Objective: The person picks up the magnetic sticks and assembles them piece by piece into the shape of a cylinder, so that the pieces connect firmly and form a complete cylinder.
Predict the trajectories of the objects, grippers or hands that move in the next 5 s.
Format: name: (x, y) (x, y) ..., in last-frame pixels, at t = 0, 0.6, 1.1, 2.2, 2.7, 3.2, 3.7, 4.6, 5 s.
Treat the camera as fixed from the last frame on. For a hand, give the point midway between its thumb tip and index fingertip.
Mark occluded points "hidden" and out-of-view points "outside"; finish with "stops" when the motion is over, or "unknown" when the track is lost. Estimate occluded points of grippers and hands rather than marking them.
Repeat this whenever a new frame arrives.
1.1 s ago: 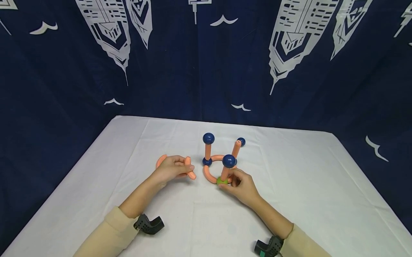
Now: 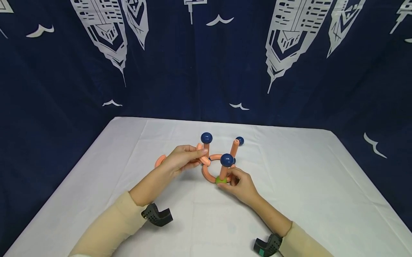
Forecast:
curved peach magnetic stick: (202, 155) (205, 152) (210, 153) (210, 152) (210, 151) (204, 147) (199, 144) stops
left hand: (210, 154) (215, 152) (218, 150) (206, 162) (213, 158) stops
right hand: (224, 181) (224, 180) (225, 180) (242, 166) (234, 156) (232, 162) (230, 170) (234, 175) (250, 158)

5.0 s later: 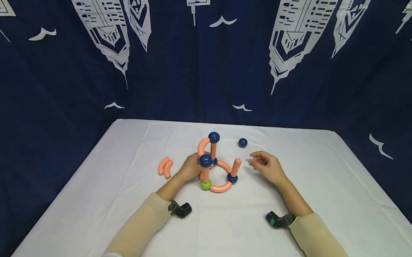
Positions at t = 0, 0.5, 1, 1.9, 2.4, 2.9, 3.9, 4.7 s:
blue magnetic ball: (243, 143) (243, 143) (243, 143) (242, 145) (244, 146) (245, 146) (241, 156) (242, 156)
right hand: (254, 159) (252, 146) (248, 142) (247, 145) (248, 146) (248, 147) (245, 157) (236, 177)

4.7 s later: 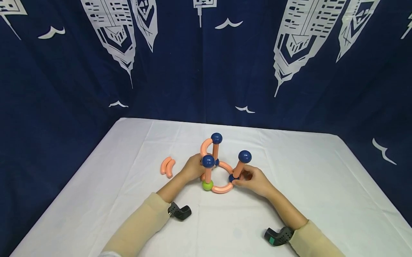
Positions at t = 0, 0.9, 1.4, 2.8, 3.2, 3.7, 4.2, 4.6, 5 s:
magnetic stick and ball frame: (220, 169) (219, 169) (219, 169) (222, 164) stops
curved peach magnetic stick: (204, 146) (204, 146) (204, 146) (221, 137) (228, 137) stops
blue magnetic ball: (245, 157) (245, 157) (245, 158) (230, 168) stops
left hand: (217, 163) (207, 178) (215, 185) (213, 168) (217, 164) (216, 165) (216, 165) (217, 164) (212, 165)
right hand: (238, 178) (240, 177) (240, 178) (231, 189) stops

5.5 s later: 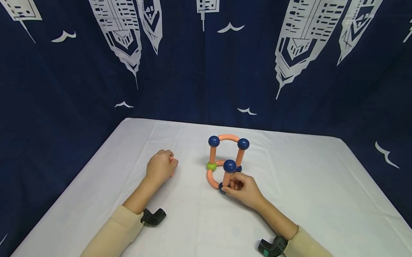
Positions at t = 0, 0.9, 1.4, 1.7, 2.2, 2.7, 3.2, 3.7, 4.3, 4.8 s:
curved peach magnetic stick: (172, 167) (181, 168) (188, 167) (195, 163) (203, 157) (208, 155) (213, 156) stops
left hand: (179, 160) (188, 164) (196, 164) (202, 159) (211, 153) (216, 150) (217, 148) (218, 147) (211, 160) (232, 185)
right hand: (229, 187) (229, 187) (230, 187) (230, 187) (230, 187) (230, 187) (230, 187) (230, 187) (238, 181) (244, 167)

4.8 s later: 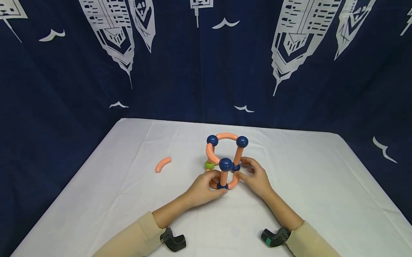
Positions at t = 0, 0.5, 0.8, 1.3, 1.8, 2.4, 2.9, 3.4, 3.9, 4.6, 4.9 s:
curved peach magnetic stick: (227, 136) (228, 136) (233, 136) (240, 136) (242, 146) (239, 162) (234, 171) stops
blue magnetic ball: (225, 164) (225, 164) (221, 161) (210, 148) (206, 142) (208, 141) (213, 142) stops
curved peach magnetic stick: (210, 155) (211, 155) (210, 149) (213, 134) (218, 133) (223, 138) (229, 143) stops
left hand: (230, 185) (230, 186) (226, 183) (214, 170) (208, 167) (209, 164) (213, 167) (208, 168) (173, 159) (169, 163) (170, 162)
right hand: (242, 166) (239, 166) (240, 169) (240, 173) (236, 182) (227, 189) (218, 193) stops

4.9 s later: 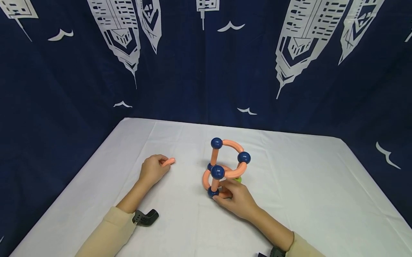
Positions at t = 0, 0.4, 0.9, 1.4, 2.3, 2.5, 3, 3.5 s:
curved peach magnetic stick: (166, 163) (173, 163) (187, 165) (199, 158) (205, 153) (206, 153) (208, 155) (209, 156)
left hand: (173, 163) (180, 162) (196, 164) (208, 154) (214, 150) stops

